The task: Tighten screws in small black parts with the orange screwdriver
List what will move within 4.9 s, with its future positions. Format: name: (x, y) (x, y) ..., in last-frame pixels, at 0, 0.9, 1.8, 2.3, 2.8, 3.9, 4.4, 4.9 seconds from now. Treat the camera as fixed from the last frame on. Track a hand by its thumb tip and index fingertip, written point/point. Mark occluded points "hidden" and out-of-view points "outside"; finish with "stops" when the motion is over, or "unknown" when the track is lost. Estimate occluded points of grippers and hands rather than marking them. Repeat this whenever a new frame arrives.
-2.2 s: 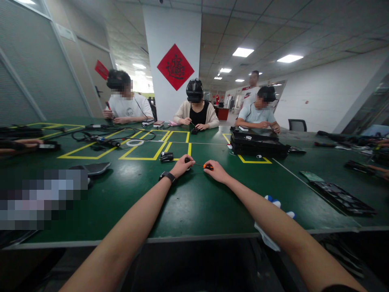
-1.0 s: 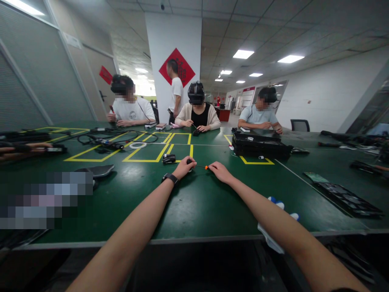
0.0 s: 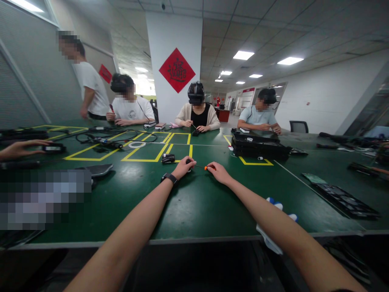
left hand: (196, 162)/(195, 162) (194, 162)/(194, 162) (190, 157)/(194, 161) stops

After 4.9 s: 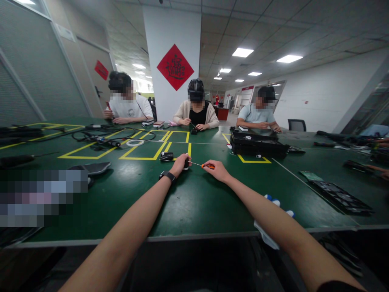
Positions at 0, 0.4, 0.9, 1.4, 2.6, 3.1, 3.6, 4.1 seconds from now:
left hand: (187, 154)/(191, 159) (194, 160)/(193, 160) (190, 156)/(194, 159) (189, 157)/(194, 151) (196, 163)/(193, 160) (196, 165)/(194, 162) stops

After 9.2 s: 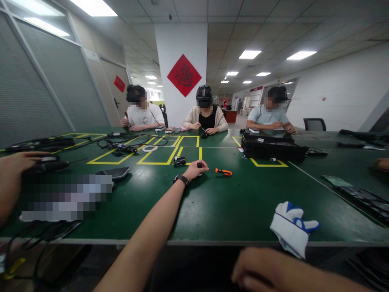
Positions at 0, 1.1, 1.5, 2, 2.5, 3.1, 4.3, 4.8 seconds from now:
left hand: (208, 169)/(206, 167) (203, 160)/(203, 163) (202, 159)/(204, 164) (201, 158)/(206, 165) (201, 159)/(205, 166) (199, 157)/(204, 165) stops
right hand: (241, 246)/(233, 243) (219, 168)/(218, 173) (218, 171)/(216, 170) (219, 172)/(217, 170) (219, 173)/(217, 170) (219, 173)/(218, 170) (215, 171)/(213, 168) (215, 171)/(213, 168)

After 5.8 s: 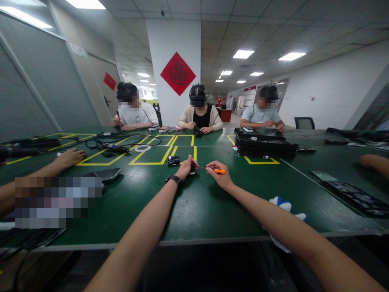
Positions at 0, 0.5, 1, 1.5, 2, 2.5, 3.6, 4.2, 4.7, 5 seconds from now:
left hand: (192, 156)/(198, 164) (193, 157)/(198, 165) (198, 161)/(198, 165) (195, 158)/(198, 164) stops

